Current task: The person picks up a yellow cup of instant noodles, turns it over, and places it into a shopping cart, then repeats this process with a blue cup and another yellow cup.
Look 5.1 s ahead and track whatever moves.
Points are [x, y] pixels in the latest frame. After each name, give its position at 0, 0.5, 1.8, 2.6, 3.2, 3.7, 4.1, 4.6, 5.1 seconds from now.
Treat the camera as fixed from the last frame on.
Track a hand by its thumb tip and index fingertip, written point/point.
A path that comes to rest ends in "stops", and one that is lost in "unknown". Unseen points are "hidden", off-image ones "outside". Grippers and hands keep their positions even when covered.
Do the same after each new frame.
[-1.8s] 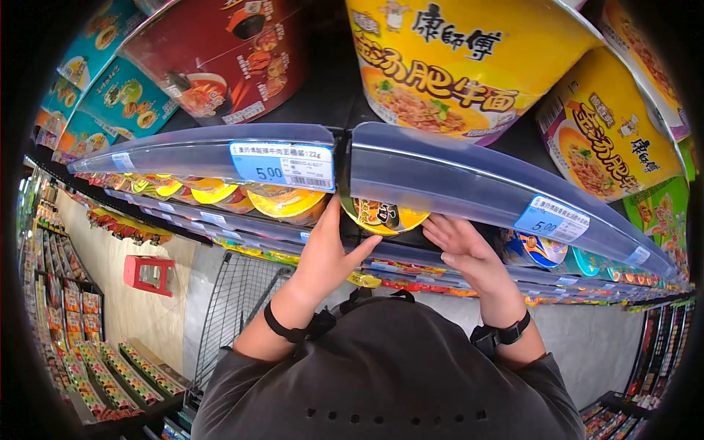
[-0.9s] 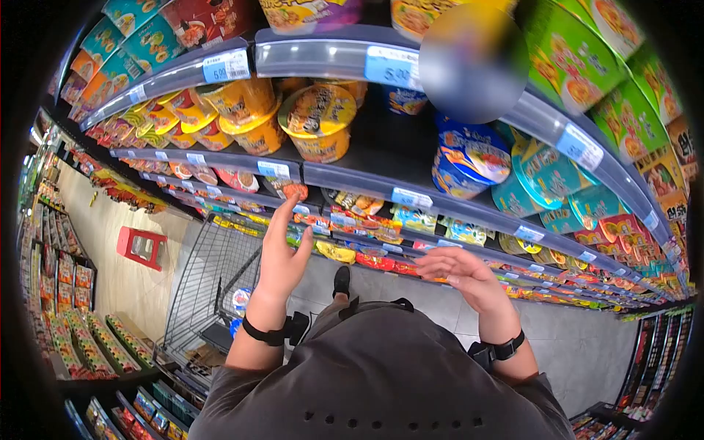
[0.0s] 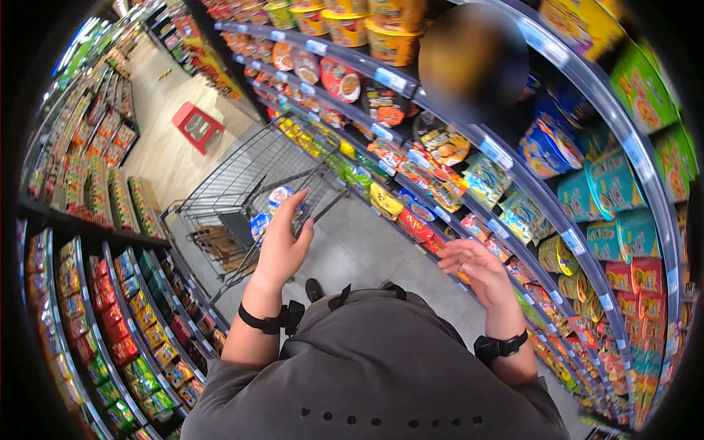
blue instant noodle cup with yellow lid patch: [282, 199] [282, 199] [282, 199] [280, 196] [255, 184] [182, 195] [166, 221] [186, 222] [265, 204]
left hand: [309, 222]/[304, 194] [203, 248]/[194, 229] [205, 227]/[204, 217] [272, 207]/[273, 207] [239, 190]/[242, 184] [165, 209]/[166, 193] [169, 248]/[155, 206] [187, 254]/[176, 200] [257, 240]/[246, 171]
right hand: [465, 265]/[449, 244] [306, 237]/[295, 225] [253, 186]/[250, 188] [284, 193]/[287, 195] [269, 180]/[267, 183] [201, 174]/[199, 182] [181, 207]/[179, 212] [199, 226]/[208, 203] [284, 257]/[291, 223]

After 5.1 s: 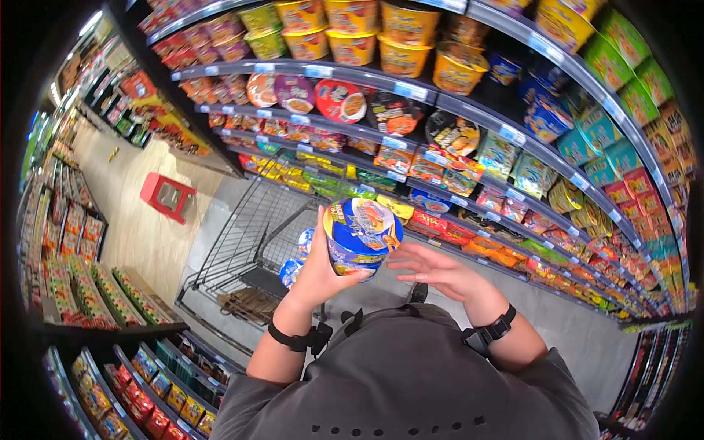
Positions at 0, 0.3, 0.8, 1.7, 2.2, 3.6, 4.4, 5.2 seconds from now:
blue instant noodle cup with yellow lid patch: [362, 234] [458, 211] [529, 174] [514, 91] [506, 94] stops
left hand: [368, 274]/[319, 208] [445, 251]/[430, 179] [515, 210]/[505, 149] [514, 120]/[498, 82] [503, 111]/[495, 80] [479, 180]/[468, 144] [301, 291]/[269, 270] [235, 357]/[214, 346]
right hand: [418, 274]/[395, 244] [497, 256]/[474, 224] [564, 224]/[546, 189] [550, 142]/[540, 109] [534, 133]/[529, 104] [550, 223]/[538, 212] [441, 242]/[424, 238] [298, 303]/[291, 301]

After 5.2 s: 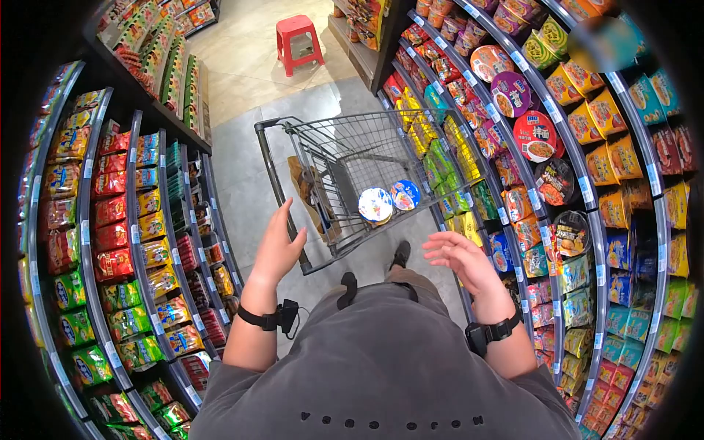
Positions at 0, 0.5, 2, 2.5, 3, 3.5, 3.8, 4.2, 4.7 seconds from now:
blue instant noodle cup: [376, 205] [376, 205] [370, 183] [371, 207] [412, 240] [525, 268] [582, 289] [615, 292] [632, 290]
left hand: [304, 230]/[289, 200] [338, 195]/[329, 169] [362, 186]/[356, 178] [341, 226]/[338, 189] [383, 268]/[385, 208] [497, 294]/[519, 225] [558, 309]/[581, 249] [605, 314]/[619, 253] [628, 309]/[634, 258]
right hand: [445, 246]/[430, 237] [439, 186]/[427, 184] [387, 191]/[380, 192] [408, 204]/[397, 206] [453, 247]/[442, 250] [545, 296]/[535, 289] [589, 325]/[584, 310] [616, 344]/[622, 316] [619, 346]/[628, 316]

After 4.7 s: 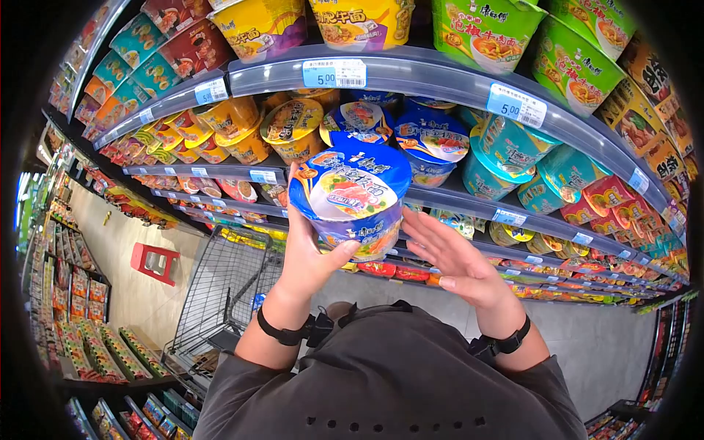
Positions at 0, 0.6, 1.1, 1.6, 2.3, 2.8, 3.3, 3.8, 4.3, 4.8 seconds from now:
blue instant noodle cup: [350, 196] [398, 138] [424, 134] [437, 133] [434, 123] stops
left hand: [356, 242]/[300, 170] [397, 178]/[363, 112] [415, 148]/[404, 108] [428, 136]/[423, 113] [388, 174]/[373, 118] [270, 276]/[266, 251] [197, 338]/[188, 323] [163, 394]/[153, 385] [158, 412]/[150, 405] [168, 403]/[161, 396]
right hand: [443, 284]/[420, 212] [464, 226]/[454, 158] unknown

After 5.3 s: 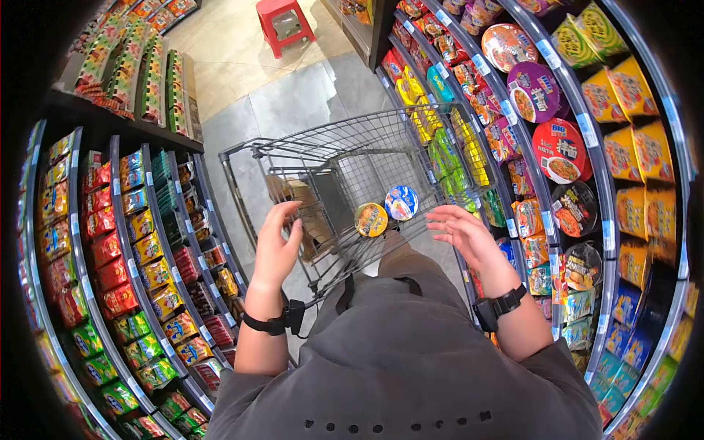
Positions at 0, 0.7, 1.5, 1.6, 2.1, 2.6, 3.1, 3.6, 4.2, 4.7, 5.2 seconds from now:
blue instant noodle cup: [401, 202] [401, 202] [399, 198] [395, 196] [353, 218] [345, 297] [420, 333] [540, 359] [596, 373] [628, 360] [655, 324]
left hand: [300, 223]/[299, 204] [387, 207]/[386, 202] [388, 201]/[386, 196] [380, 198]/[378, 191] [318, 235]/[317, 213] [293, 330]/[282, 294] [375, 362]/[389, 321] [506, 382]/[547, 324] [587, 397]/[615, 334] [613, 386]/[642, 328] [643, 339]/[661, 293]
right hand: [450, 220]/[436, 210] [416, 195]/[413, 197] [414, 197]/[412, 200] [414, 196]/[409, 198] [385, 212]/[380, 218] [408, 281]/[395, 292] [474, 344]/[459, 349] [550, 392]/[543, 389] [584, 413]/[593, 394] [596, 404]/[617, 376] [625, 374]/[643, 345]

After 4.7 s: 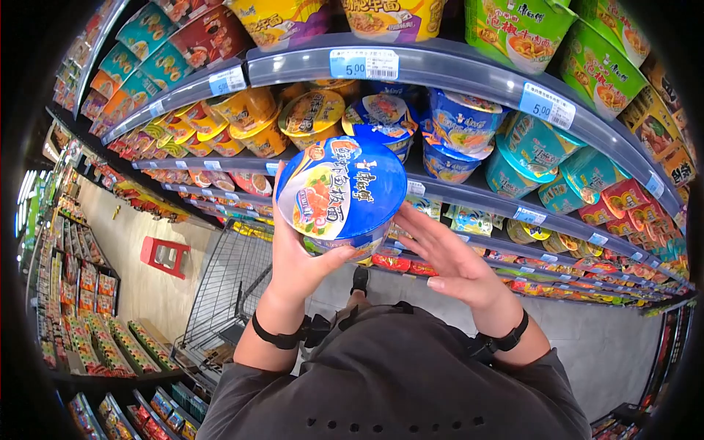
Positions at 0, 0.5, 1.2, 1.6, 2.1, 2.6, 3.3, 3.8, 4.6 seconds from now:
blue instant noodle cup: [341, 196] [317, 110] [368, 112] [372, 112] [371, 105] stops
left hand: [355, 250]/[291, 166] [332, 146]/[295, 102] [372, 131]/[358, 97] [375, 127]/[358, 94] [331, 175]/[304, 130] [262, 270]/[256, 250] [182, 362]/[173, 351] [174, 407]/[167, 400] [188, 391]/[181, 384]
right hand: [429, 284]/[409, 208] [393, 193]/[374, 131] [419, 162]/[411, 116] [437, 186]/[421, 135] [482, 247]/[461, 204] [436, 277]/[415, 258] [282, 321]/[273, 310] [203, 363]/[202, 359] [197, 345]/[199, 345]

